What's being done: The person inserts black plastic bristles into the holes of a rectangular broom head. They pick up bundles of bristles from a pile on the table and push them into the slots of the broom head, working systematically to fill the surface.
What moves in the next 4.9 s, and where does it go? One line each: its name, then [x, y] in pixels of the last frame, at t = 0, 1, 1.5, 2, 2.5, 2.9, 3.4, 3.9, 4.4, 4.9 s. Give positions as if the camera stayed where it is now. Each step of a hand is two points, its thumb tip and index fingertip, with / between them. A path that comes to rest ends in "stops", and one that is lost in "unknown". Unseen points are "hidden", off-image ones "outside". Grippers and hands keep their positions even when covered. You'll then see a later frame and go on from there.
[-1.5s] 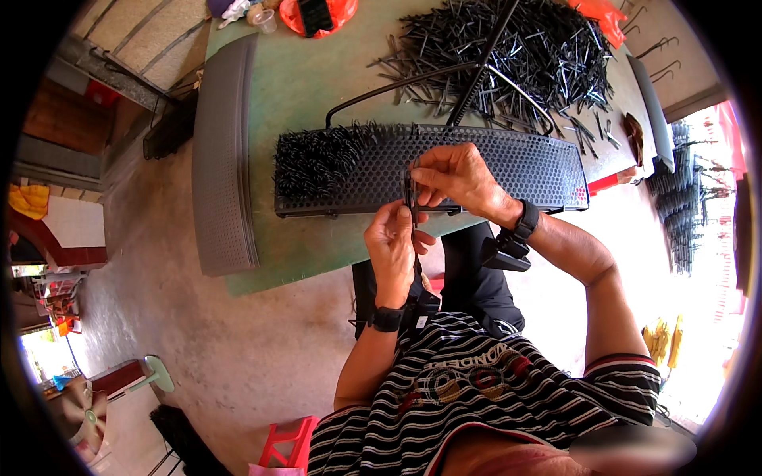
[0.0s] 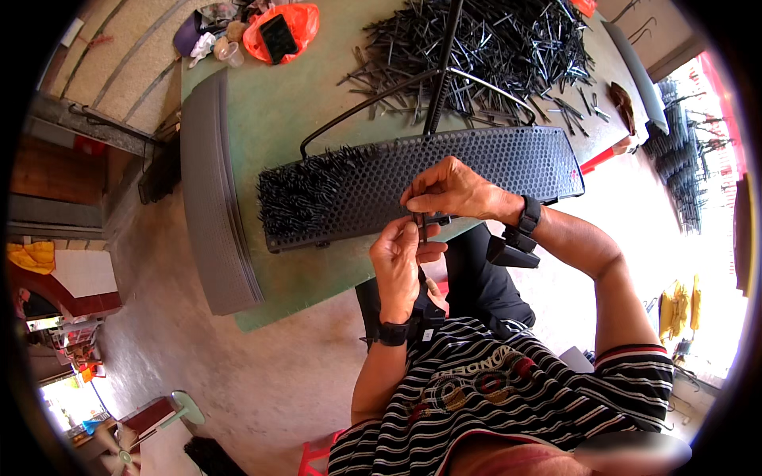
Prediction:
single black bristle: [421, 224] [404, 136] hidden hidden hidden hidden hidden hidden hidden hidden
left hand: [412, 222]/[419, 213] [402, 225]/[407, 216] [405, 228]/[406, 218] [437, 232]/[426, 194] [434, 240]/[435, 178] [437, 247]/[435, 181] [440, 249]/[433, 185] stops
right hand: [412, 204]/[409, 205] [412, 140]/[410, 130] [411, 148]/[408, 126] [584, 175]/[593, 151] [558, 119]/[562, 75] [515, 124]/[476, 79] [512, 123]/[487, 110] [543, 108]/[530, 104] [513, 99]/[536, 64] [514, 131]/[490, 118]

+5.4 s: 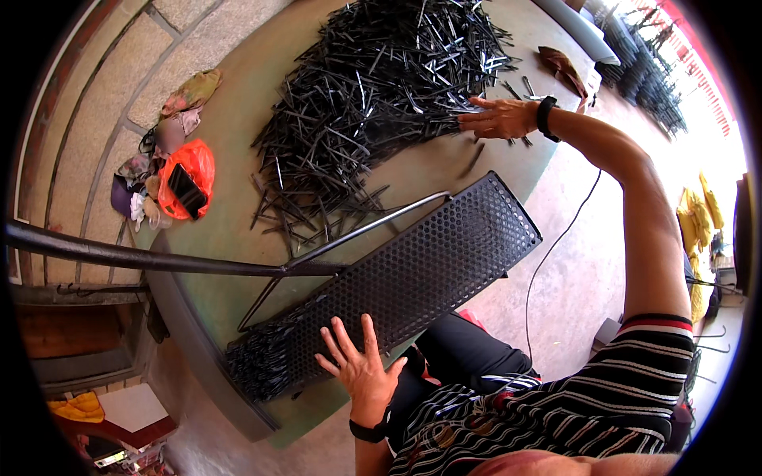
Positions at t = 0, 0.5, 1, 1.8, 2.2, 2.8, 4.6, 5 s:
bundle of black bristles: hidden hidden hidden [445, 114] [445, 118] [435, 102] [366, 110] [373, 115]
right hand: [493, 130]/[475, 131] [470, 127]/[459, 113] [471, 133]/[448, 84] [466, 137]/[461, 107] [468, 135]/[464, 112] [471, 103]/[460, 91] [392, 112]/[387, 79] [416, 123]/[427, 113]

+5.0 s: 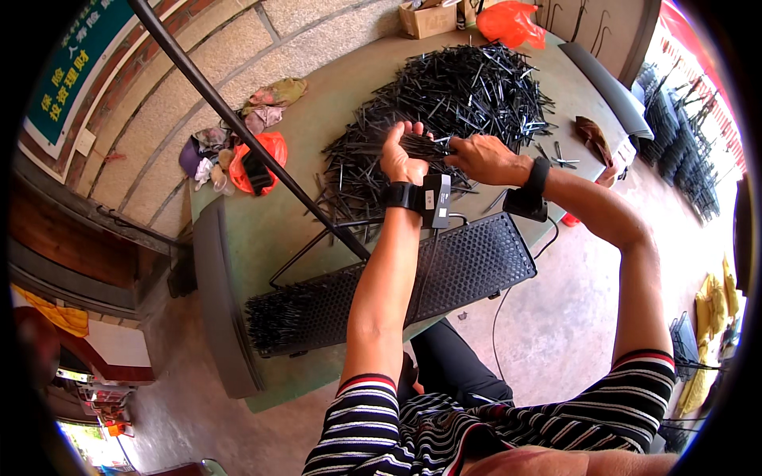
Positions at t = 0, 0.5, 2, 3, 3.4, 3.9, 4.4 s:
bundle of black bristles: [423, 148] [426, 146] [425, 142] [427, 213] [287, 360] [266, 365] [277, 364]
left hand: [397, 121]/[401, 124] [391, 122]/[392, 124] [427, 120]/[424, 121] [452, 216]/[454, 209] [316, 363]/[307, 354] [285, 359]/[269, 352] [294, 360]/[267, 352]
right hand: [451, 160]/[462, 154] [472, 147]/[481, 148] [444, 146]/[457, 148] [537, 257]/[517, 254] [345, 401]/[335, 352] [267, 402]/[257, 347] [267, 384]/[264, 356]

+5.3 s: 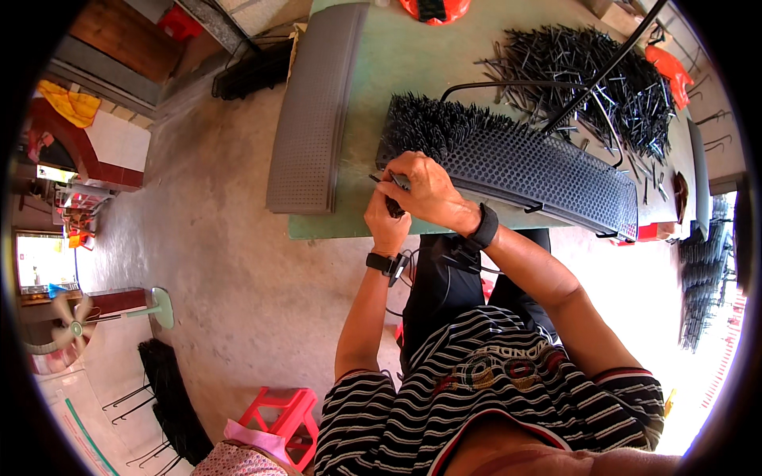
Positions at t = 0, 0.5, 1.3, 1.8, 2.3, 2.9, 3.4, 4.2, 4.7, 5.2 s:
bundle of black bristles: [395, 194] [395, 197] [414, 205] [454, 203] [469, 204] [463, 200] [449, 196] [448, 194] [454, 193] [455, 194]
single black bristle: hidden hidden hidden hidden hidden hidden [491, 177] [479, 118] hidden hidden
left hand: [400, 197]/[391, 181] [403, 200]/[391, 185] [430, 201]/[428, 188] [474, 219]/[463, 211] [489, 221]/[478, 211] [479, 202]/[475, 193] [474, 205]/[467, 197] [473, 202]/[461, 190] [479, 202]/[470, 189] [479, 206]/[471, 193]
right hand: [384, 185]/[392, 177] [395, 177]/[394, 169] [454, 227]/[444, 209] [461, 171]/[459, 163] [475, 162]/[472, 160] [493, 234]/[497, 213] [501, 150]/[498, 152] [486, 116]/[489, 112] [507, 124]/[506, 124] [502, 117]/[505, 110]

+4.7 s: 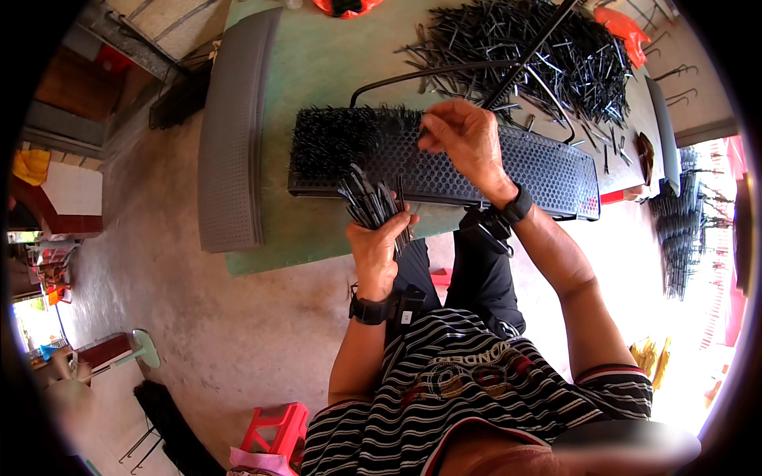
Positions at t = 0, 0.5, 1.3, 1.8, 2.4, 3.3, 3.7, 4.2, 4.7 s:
bundle of black bristles: [379, 207] [381, 207] [400, 218] [387, 215] [400, 210] [387, 214] stops
single black bristle: hidden hidden hidden hidden hidden [410, 200] [412, 190] [404, 129] hidden
left hand: [407, 212]/[396, 199] [408, 216]/[398, 202] [423, 231]/[418, 224] [413, 226]/[407, 222] [423, 228]/[418, 215] [410, 227]/[408, 213] [416, 217]/[407, 210] [419, 223]/[413, 222] [419, 223]/[413, 220]
right hand: [427, 121]/[426, 120] [420, 113]/[422, 105] [421, 108]/[419, 109] [404, 119]/[405, 111] [397, 157]/[396, 159] [406, 155]/[407, 155] [408, 161]/[414, 160] [407, 114]/[416, 107] [395, 145]/[391, 137]

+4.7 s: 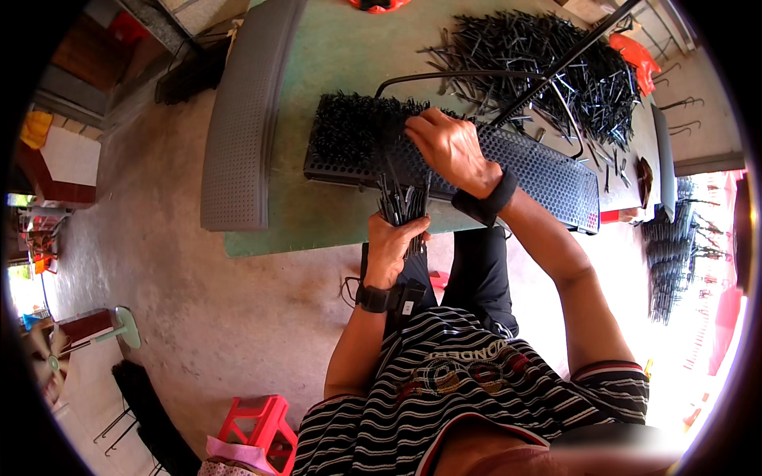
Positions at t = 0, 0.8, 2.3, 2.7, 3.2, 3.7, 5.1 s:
bundle of black bristles: [404, 208] [408, 213] [381, 211] stops
single black bristle: hidden hidden [420, 166] [418, 127] hidden hidden hidden
left hand: [431, 219]/[424, 216] [429, 222]/[424, 213] [408, 211]/[399, 204] [402, 216]/[394, 207] [400, 210]/[394, 203] [399, 211]/[393, 207] [406, 218]/[398, 205]
right hand: [417, 140]/[414, 131] [432, 207]/[410, 196] [431, 133]/[426, 141] [424, 120]/[430, 110] [408, 158]/[411, 154] [420, 129]/[423, 118] [402, 146]/[402, 136]

